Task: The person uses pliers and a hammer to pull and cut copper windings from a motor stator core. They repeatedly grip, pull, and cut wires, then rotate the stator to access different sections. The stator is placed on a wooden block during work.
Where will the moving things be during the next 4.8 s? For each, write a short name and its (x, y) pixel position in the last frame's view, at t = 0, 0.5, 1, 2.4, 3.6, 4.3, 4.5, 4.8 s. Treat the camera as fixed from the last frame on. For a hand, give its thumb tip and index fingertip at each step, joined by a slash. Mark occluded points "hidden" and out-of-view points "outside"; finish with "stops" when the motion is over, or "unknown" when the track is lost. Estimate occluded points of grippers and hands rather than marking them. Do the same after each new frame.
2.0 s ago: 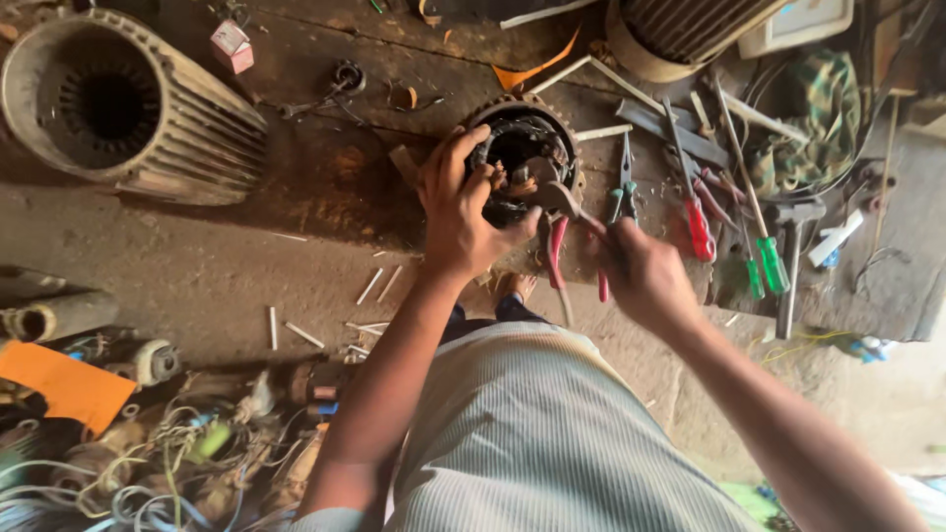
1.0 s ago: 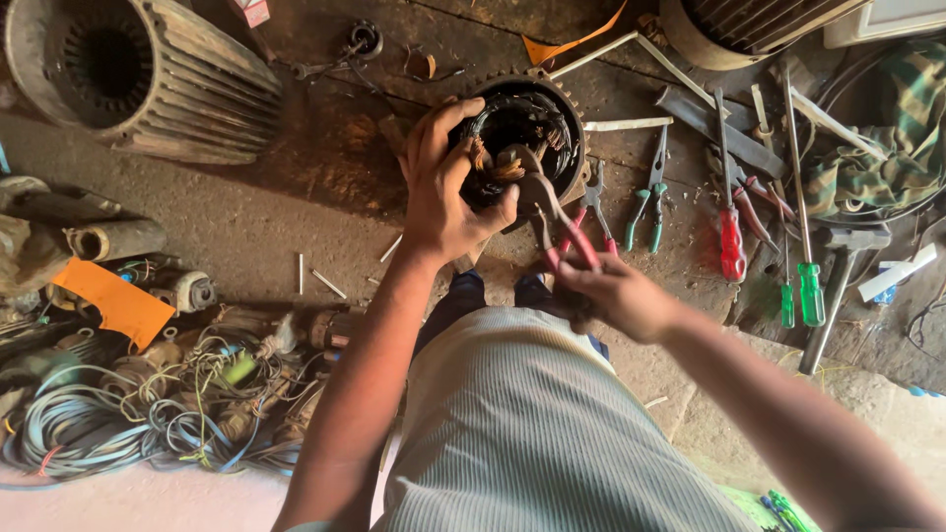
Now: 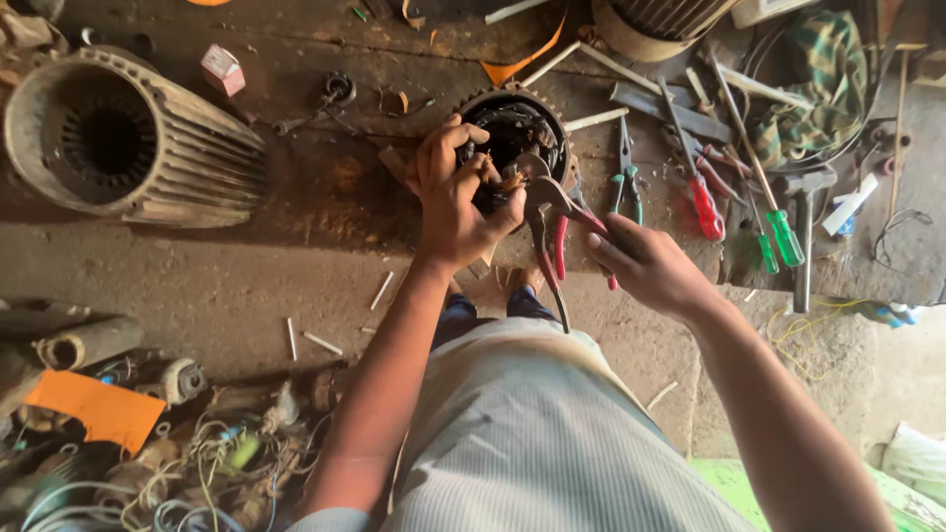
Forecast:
small motor stator with copper windings: (510, 148) (510, 152) (505, 149) (494, 159) (484, 208) (478, 199) (483, 199) (466, 180)
large cutting pliers with worn red handles: (554, 214) (532, 228) (524, 223) (644, 259) (651, 199) stops
red-handled screwdriver: (695, 174) (695, 174) (695, 174) (695, 174) (678, 245) (636, 256) (609, 264) (575, 278)
left hand: (523, 193)/(491, 185) (511, 192)/(488, 185) (496, 181)/(480, 187) (458, 228)/(469, 165) (558, 216)/(520, 191) (461, 130)/(447, 122) (466, 132)/(459, 130) (463, 97)/(458, 95)
right hand: (588, 243)/(599, 252) (564, 308)/(537, 263) (583, 290)/(537, 268) (634, 294)/(661, 272) (704, 283)/(712, 244) (687, 303)/(655, 266) (627, 301)/(618, 269) (594, 322)/(593, 283)

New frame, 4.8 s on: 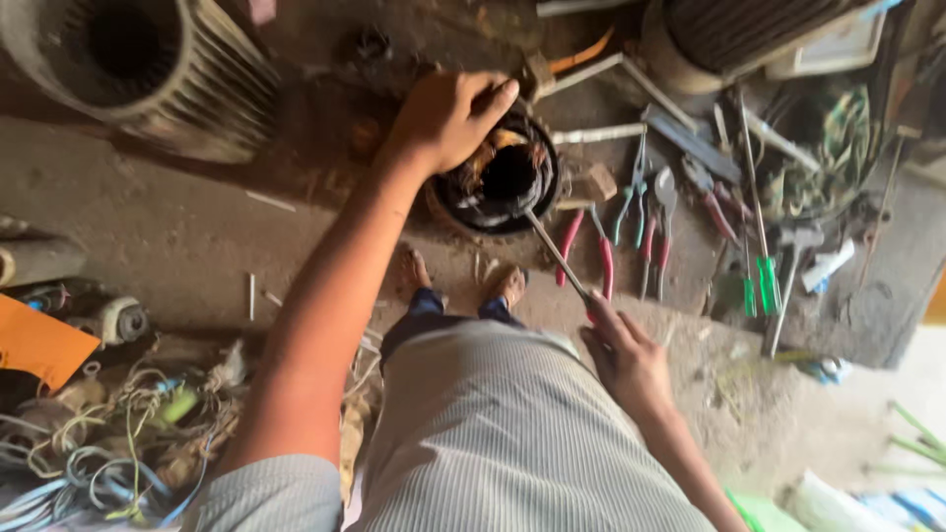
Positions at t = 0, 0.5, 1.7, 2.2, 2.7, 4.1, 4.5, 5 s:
small motor stator with copper windings: (498, 170) (514, 194) (505, 178) (503, 180) (507, 171) (519, 189) (526, 199) (512, 191)
large cutting pliers with worn red handles: (659, 222) (659, 222) (659, 222) (659, 222) (659, 222) (659, 222) (672, 180) (661, 250)
red-handled screwdriver: (579, 288) (677, 232) (669, 246) (669, 246) (669, 246) (667, 217) (682, 195) (682, 195)
left hand: (518, 85)/(509, 83) (484, 199)/(469, 175) (524, 203)/(495, 137) (530, 216)/(513, 186) (529, 205)/(509, 188) (498, 174)/(492, 172) (526, 183)/(502, 174) (513, 201)/(490, 177)
right hand: (587, 334)/(595, 295) (668, 260)/(684, 228) (513, 172)/(508, 154) (542, 192)/(525, 181) (541, 191)/(529, 180) (643, 256)/(670, 230) (681, 220)/(692, 219) (714, 306)/(723, 281)

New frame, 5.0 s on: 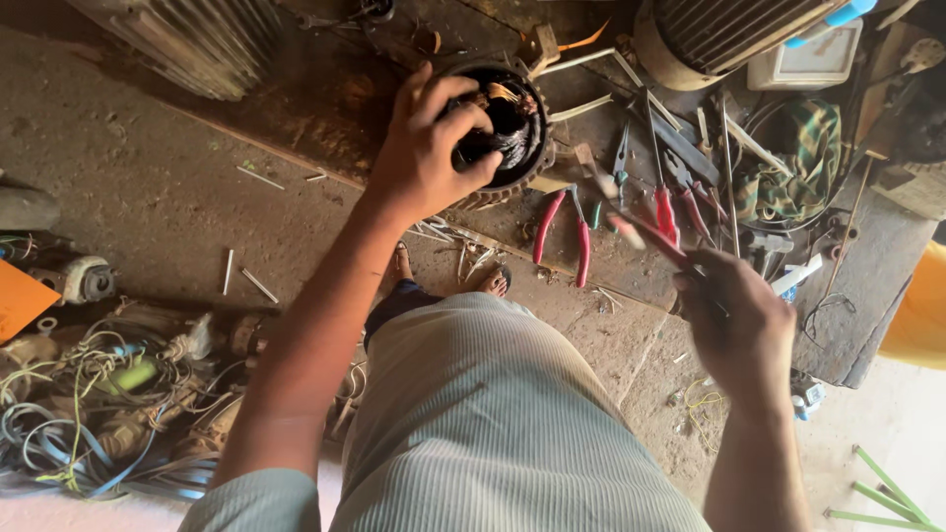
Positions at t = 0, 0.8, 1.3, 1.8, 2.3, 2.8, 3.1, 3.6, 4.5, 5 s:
small motor stator with copper windings: (491, 129) (467, 113) (448, 102) (448, 102) (448, 102) (448, 102) (448, 102) (448, 102) (467, 101) (477, 104)
large cutting pliers with worn red handles: (633, 219) (542, 145) (551, 179) (535, 141) (544, 200) (554, 212) (551, 226) (541, 196) (543, 192) (519, 215)
left hand: (494, 158)/(473, 130) (504, 155)/(480, 128) (508, 262)/(533, 249) (570, 239)/(563, 238) (583, 255)/(600, 236) (576, 256)/(583, 255) (566, 290)/(585, 275) (553, 239)/(571, 230) (504, 169)/(484, 140) (498, 168)/(474, 148)
right hand: (678, 271)/(689, 248) (614, 111)/(603, 93) (606, 224)/(611, 192) (574, 174)/(580, 148) (573, 299)/(575, 273) (547, 310)/(546, 307) (536, 311)/(532, 302) (529, 275)/(534, 259) (542, 228)/(582, 242) (516, 251)/(528, 253)

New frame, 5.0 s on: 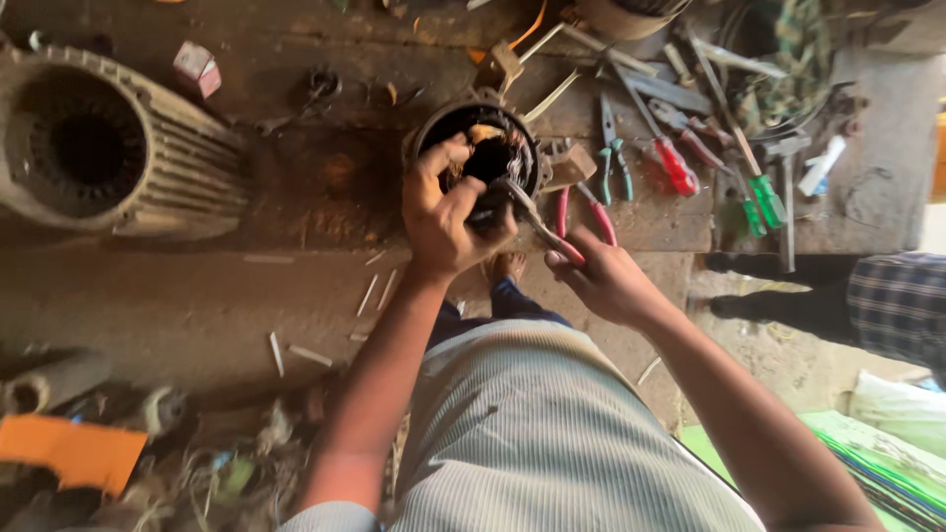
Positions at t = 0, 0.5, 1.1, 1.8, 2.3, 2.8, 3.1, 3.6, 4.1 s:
large cutting pliers with worn red handles: (535, 222) (535, 214) (597, 206) (642, 125) (677, 102) (677, 102) (677, 102) (677, 102) (688, 102)
left hand: (509, 202)/(478, 192) (490, 198)/(473, 191) (502, 172)/(455, 153) (454, 134)/(421, 105) (461, 148)/(428, 115) (501, 212)/(433, 113) (501, 201)/(431, 129) (482, 170)/(429, 138) (491, 182)/(469, 174)
right hand: (550, 263)/(559, 258) (571, 254)/(572, 248) (624, 232)/(626, 225) (606, 140)/(648, 77) (497, 134)/(491, 94) (511, 198)/(490, 90) (502, 183)/(501, 91) (507, 173)/(524, 103) (683, 133)/(710, 116)

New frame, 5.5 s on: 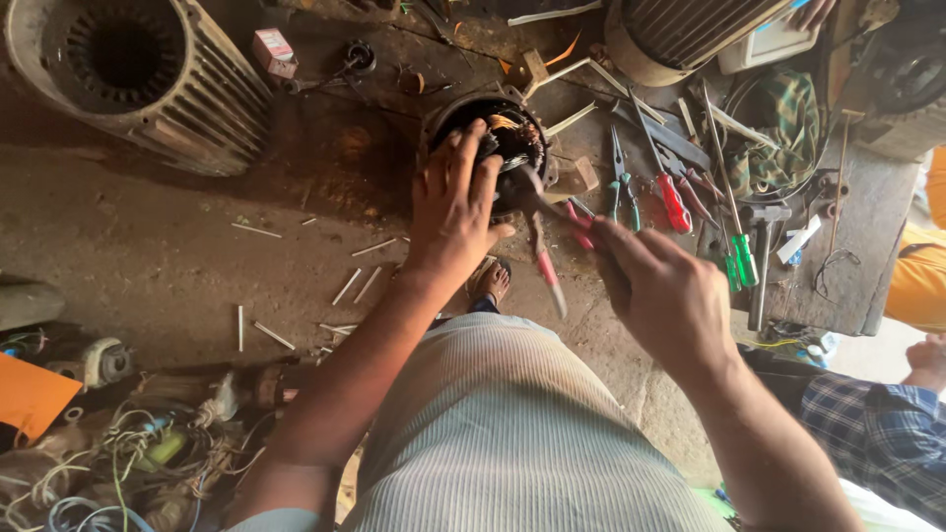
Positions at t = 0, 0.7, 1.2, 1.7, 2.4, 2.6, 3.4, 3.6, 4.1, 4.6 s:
small motor stator with copper windings: (488, 152) (484, 154) (484, 154) (484, 154) (484, 154) (484, 154) (484, 154) (484, 154) (486, 144) (437, 93)
large cutting pliers with worn red handles: (547, 219) (544, 197) (545, 214) (539, 228) (530, 202) (615, 240) (646, 160) (643, 168) stops
left hand: (510, 231)/(494, 157) (560, 246)/(587, 221) (584, 259)/(592, 232) (567, 256)/(562, 253) (473, 196)/(431, 141) (407, 219)/(365, 180) (404, 159)/(392, 105) (385, 130)/(397, 74) (469, 176)/(467, 90) (426, 143)/(368, 73)
right hand: (589, 249)/(598, 220) (588, 245)/(592, 220) (565, 296)/(562, 292) (515, 304)/(531, 289) (563, 246)/(595, 236) (654, 259)/(673, 258) (627, 201)/(644, 185) (609, 205)/(612, 183) (576, 168)/(569, 148) (483, 38)/(526, 13)

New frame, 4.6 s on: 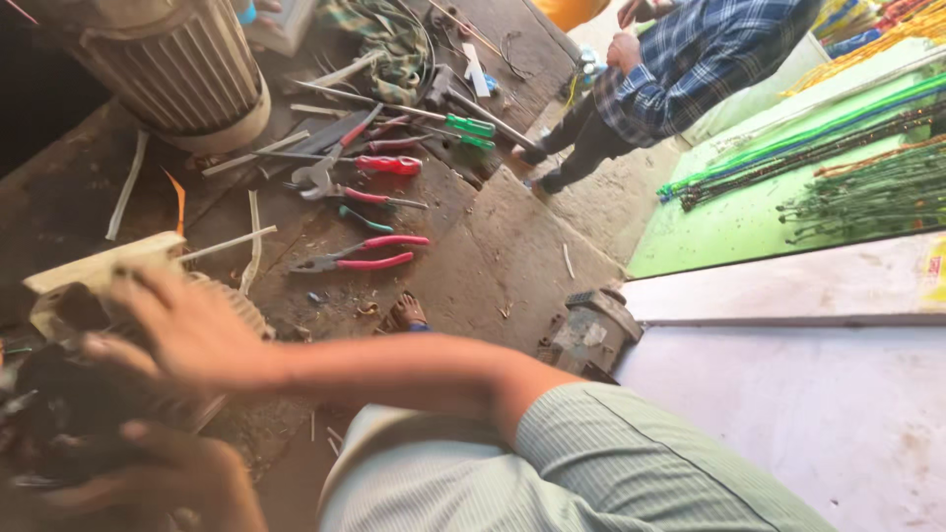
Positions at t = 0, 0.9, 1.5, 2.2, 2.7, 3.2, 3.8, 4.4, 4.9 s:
small motor stator with copper windings: (111, 377) (112, 328) (170, 402) (169, 399) (58, 371) (122, 393) (189, 354) (204, 359) (199, 373)
red-handled screwdriver: (358, 161) (358, 161) (358, 161) (358, 161) (358, 161) (358, 161) (358, 161) (343, 153) (414, 167)
left hand: (170, 396)/(43, 443) (6, 269)/outside (142, 444)/(120, 463) (113, 423)/(103, 440) outside (88, 432)/(67, 455) (303, 387)/(261, 410) (293, 399)/(250, 463) (286, 464)/(235, 517)
right hand: (53, 336)/(58, 265) (83, 335)/(59, 286) (265, 445)/(204, 432) (214, 426)/(163, 392) (22, 359)/outside unknown

